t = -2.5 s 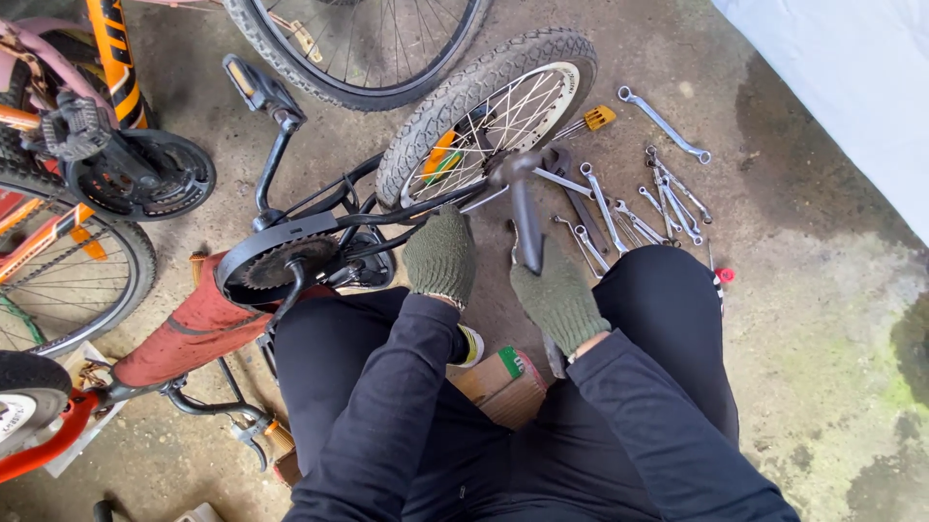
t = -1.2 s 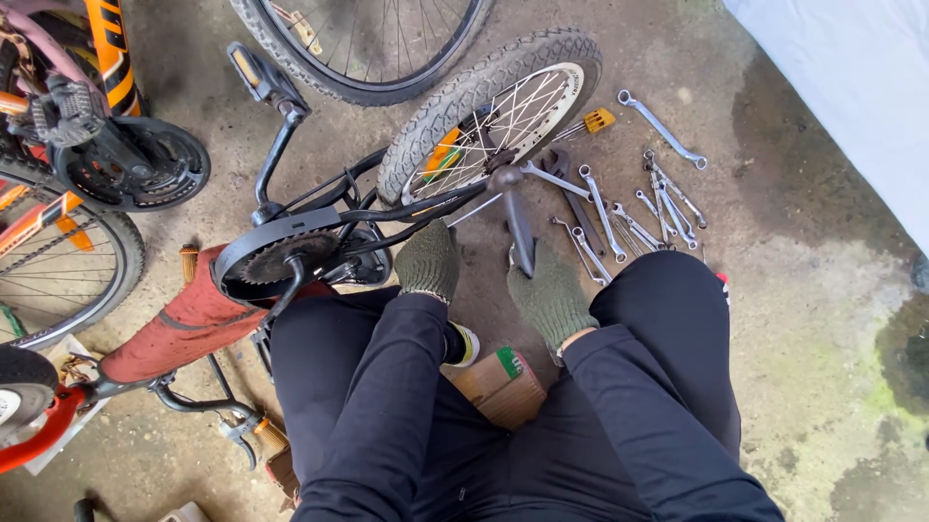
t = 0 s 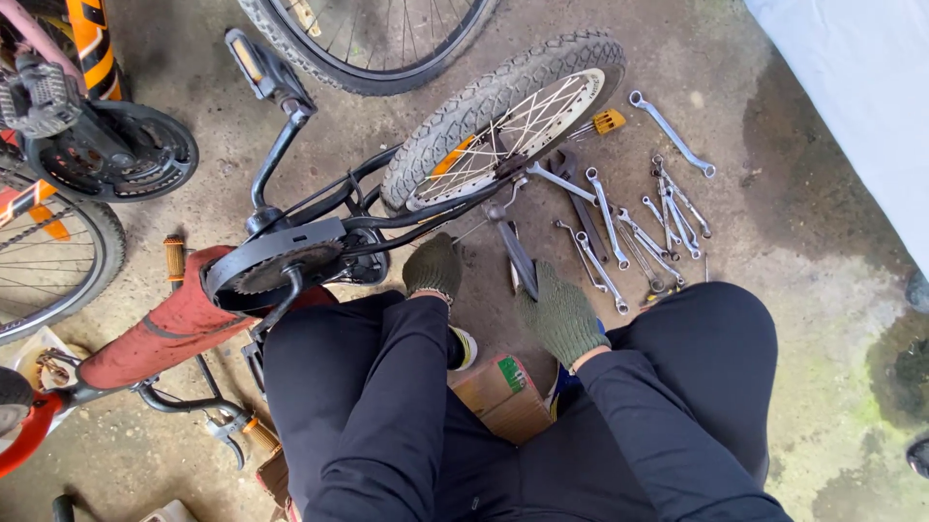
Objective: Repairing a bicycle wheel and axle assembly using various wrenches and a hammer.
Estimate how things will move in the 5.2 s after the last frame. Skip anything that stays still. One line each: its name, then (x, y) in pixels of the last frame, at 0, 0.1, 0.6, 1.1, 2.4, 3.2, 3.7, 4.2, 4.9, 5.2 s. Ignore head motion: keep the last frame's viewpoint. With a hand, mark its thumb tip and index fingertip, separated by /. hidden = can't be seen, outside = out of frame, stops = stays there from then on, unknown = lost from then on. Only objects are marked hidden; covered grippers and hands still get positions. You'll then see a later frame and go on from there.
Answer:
ball-peen hammer with dark handle: (524, 271) (523, 269) (522, 267) (547, 247) (554, 236) (625, 214) (595, 216) (582, 216) (571, 252) (593, 238)
silver offset ring wrench: (467, 233) (467, 231) (471, 233) (479, 231) (483, 262) (471, 187) (487, 189) (483, 191) (491, 198) (497, 206)
left hand: (455, 240)/(444, 251) (455, 240)/(445, 250) (456, 244)/(445, 252) (466, 249)/(461, 247) (483, 269)/(487, 252) (500, 178)/(484, 180) (499, 185)/(486, 189) (494, 200)/(487, 207) (496, 194)/(492, 180) (483, 175)/(482, 172)
right hand: (519, 274)/(547, 269) (508, 288)/(531, 269) (505, 287)/(531, 268) (532, 267)/(553, 249) (540, 256)/(554, 257) (590, 219)/(600, 215) (567, 221)/(578, 216) (559, 223)/(572, 213) (554, 261)/(554, 252) (577, 254)/(578, 219)

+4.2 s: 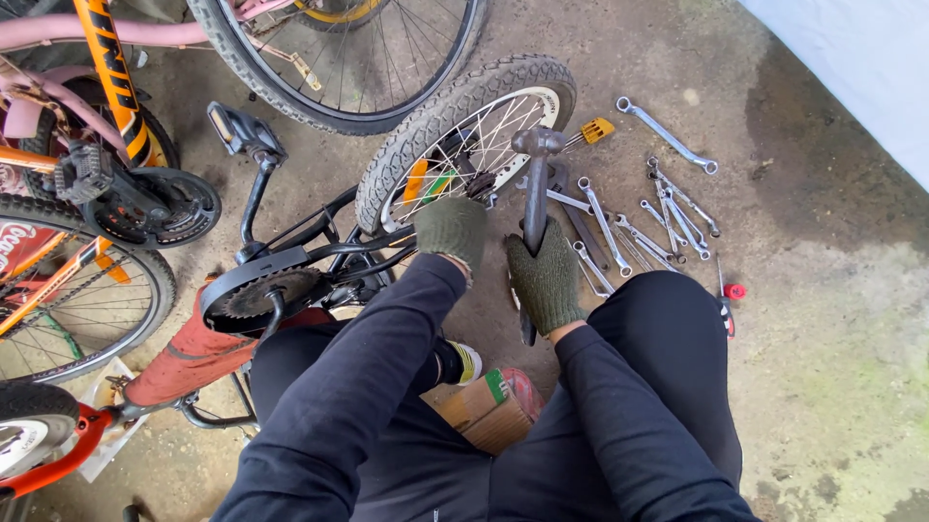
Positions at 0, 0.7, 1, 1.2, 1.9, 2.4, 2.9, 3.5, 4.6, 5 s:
ball-peen hammer with dark handle: (534, 229) (522, 264) (532, 250) (522, 258) (483, 286) (483, 294) (479, 290) (489, 279) (523, 252) (531, 238)
silver offset ring wrench: (459, 212) (455, 218) (448, 226) (447, 222) (439, 233) (443, 238) (441, 236) (443, 250) (462, 254) (472, 276)
left hand: (469, 219)/(465, 226) (460, 214)/(454, 202) (430, 199)/(431, 197) (425, 187)/(429, 189) (407, 196)/(418, 186) (436, 217)/(429, 205) (435, 227)/(433, 210) (438, 267)/(425, 259) (460, 267)/(457, 265) (467, 273)/(461, 264)
right hand: (510, 237)/(527, 226) (504, 274)/(509, 265) (515, 266)/(518, 232) (501, 266)/(519, 247) (471, 308)/(497, 283) (476, 324)/(488, 290) (460, 312)/(486, 297) (471, 305)/(495, 282) (495, 253)/(527, 243) (505, 234)/(527, 233)

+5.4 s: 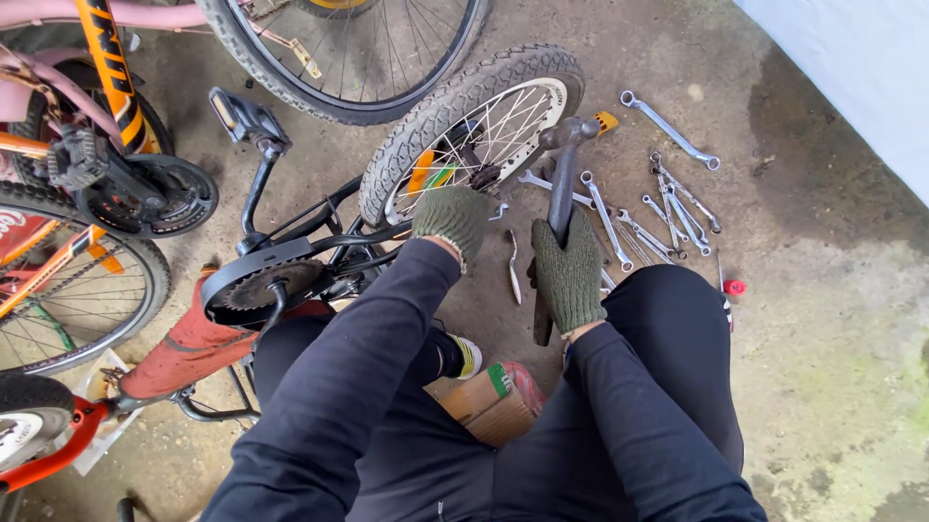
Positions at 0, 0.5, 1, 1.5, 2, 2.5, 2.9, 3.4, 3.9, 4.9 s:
ball-peen hammer with dark handle: (559, 222) (592, 226) (606, 213) (625, 210) (621, 222) (631, 217) (635, 220) (626, 219) (617, 236) (551, 269)
silver offset ring wrench: (467, 220) (470, 212) (473, 205) (475, 197) (478, 212) hidden hidden hidden hidden (467, 209)
left hand: (481, 214)/(472, 210) (495, 176)/(478, 190) (490, 203)/(482, 194) (496, 196)/(483, 207) (465, 220)/(477, 202) (527, 188)/(518, 178) (509, 191)/(500, 178) (518, 173)/(519, 156) (511, 168)/(519, 137) (459, 189)/(459, 180)
right hand: (538, 218)/(550, 224) (550, 217)/(560, 213) (531, 226)/(545, 228) (529, 224)/(544, 223) (535, 223)/(543, 229) (528, 226)/(540, 229) (529, 228)/(540, 228) (593, 225)/(574, 213) (568, 222)/(564, 219) (517, 260)/(515, 254)

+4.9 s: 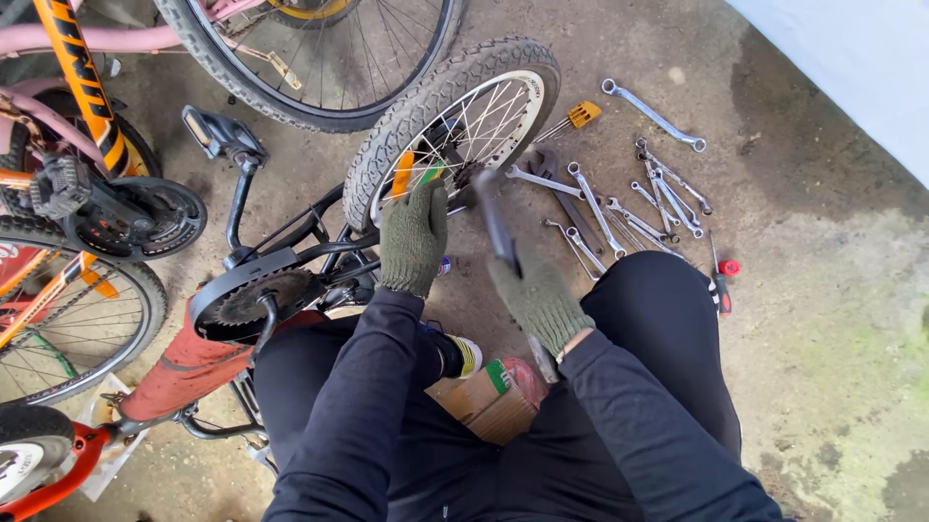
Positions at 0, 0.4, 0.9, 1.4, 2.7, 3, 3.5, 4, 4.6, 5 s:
ball-peen hammer with dark handle: (508, 261) (507, 256) (563, 249) (555, 286) (541, 285) stops
silver offset ring wrench: (450, 213) (442, 218) (445, 224) (454, 230) (484, 229) (489, 214) (525, 219) (537, 189) (481, 167) (469, 186)
left hand: (441, 194)/(440, 184) (433, 200)/(433, 195) (439, 237)/(443, 220) (449, 244)/(447, 236) (480, 216)/(479, 212) (484, 211)/(484, 213) (486, 197)/(493, 203) (498, 207)/(496, 212) (474, 202)/(472, 179) (373, 109)/(350, 70)
right hand: (502, 260)/(502, 255) (483, 256)/(504, 244) (542, 246)/(558, 254) (542, 287)/(567, 282) (479, 247)/(483, 227) (497, 228)/(501, 213) (524, 218)/(527, 211) (571, 168)/(577, 165) (487, 169)/(489, 144) (486, 190)/(478, 181)

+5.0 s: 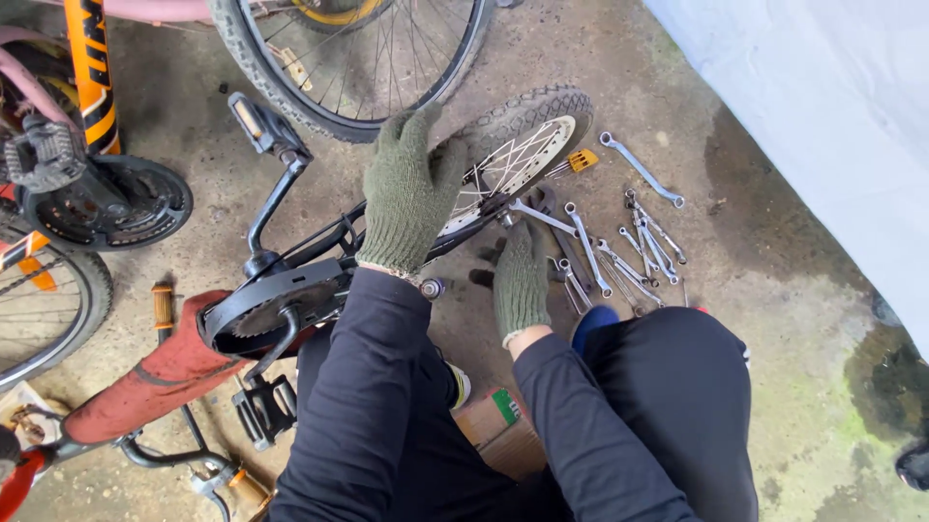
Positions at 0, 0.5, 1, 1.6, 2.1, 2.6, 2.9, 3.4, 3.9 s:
silver offset ring wrench: (509, 226) (480, 255) (482, 263) (538, 232) (555, 202) (530, 220) (527, 225) (515, 230) (475, 269)
left hand: (455, 146)/(442, 106) (485, 164)/(461, 119) (489, 165)/(464, 132) (479, 164)/(457, 128) (466, 194)/(436, 140) (456, 194)/(442, 136) (443, 196)/(428, 137) (434, 211)/(413, 161) (472, 180)/(458, 117)
right hand: (530, 233)/(517, 222) (446, 280)/(442, 271) (450, 288)/(455, 293) (553, 231)/(547, 231) (585, 189)/(582, 170) (534, 221)/(537, 204) (541, 205)/(525, 212) (532, 233)/(503, 227) (437, 286)/(443, 282)

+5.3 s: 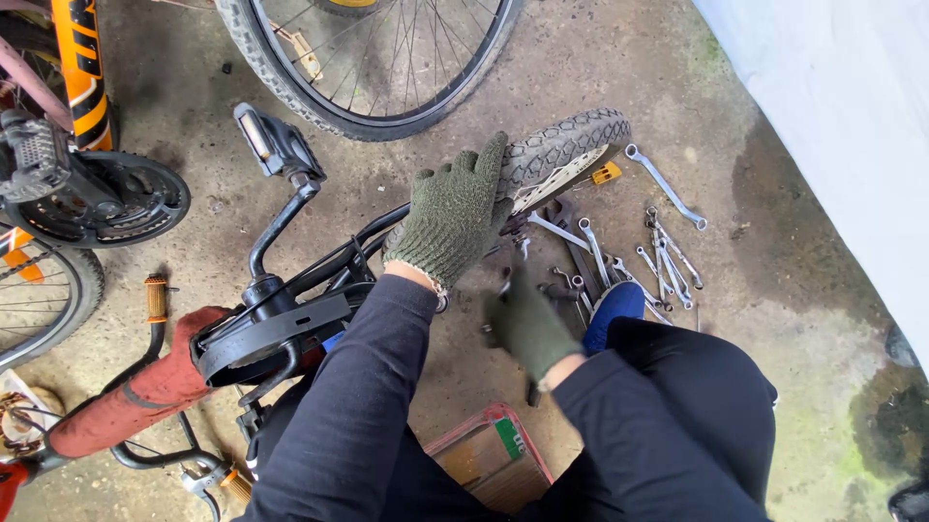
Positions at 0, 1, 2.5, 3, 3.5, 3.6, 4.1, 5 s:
silver offset ring wrench: (514, 273) (563, 234) (510, 274) (564, 234) (530, 252) (527, 272) (502, 284) (529, 259)
right hand: (489, 293)/(504, 264) (585, 221)/(590, 220) (475, 300)/(482, 299) (613, 209)/(615, 213) (511, 278)/(540, 241) (511, 293)/(549, 253) (456, 312)/(489, 291) (521, 265)/(527, 269)

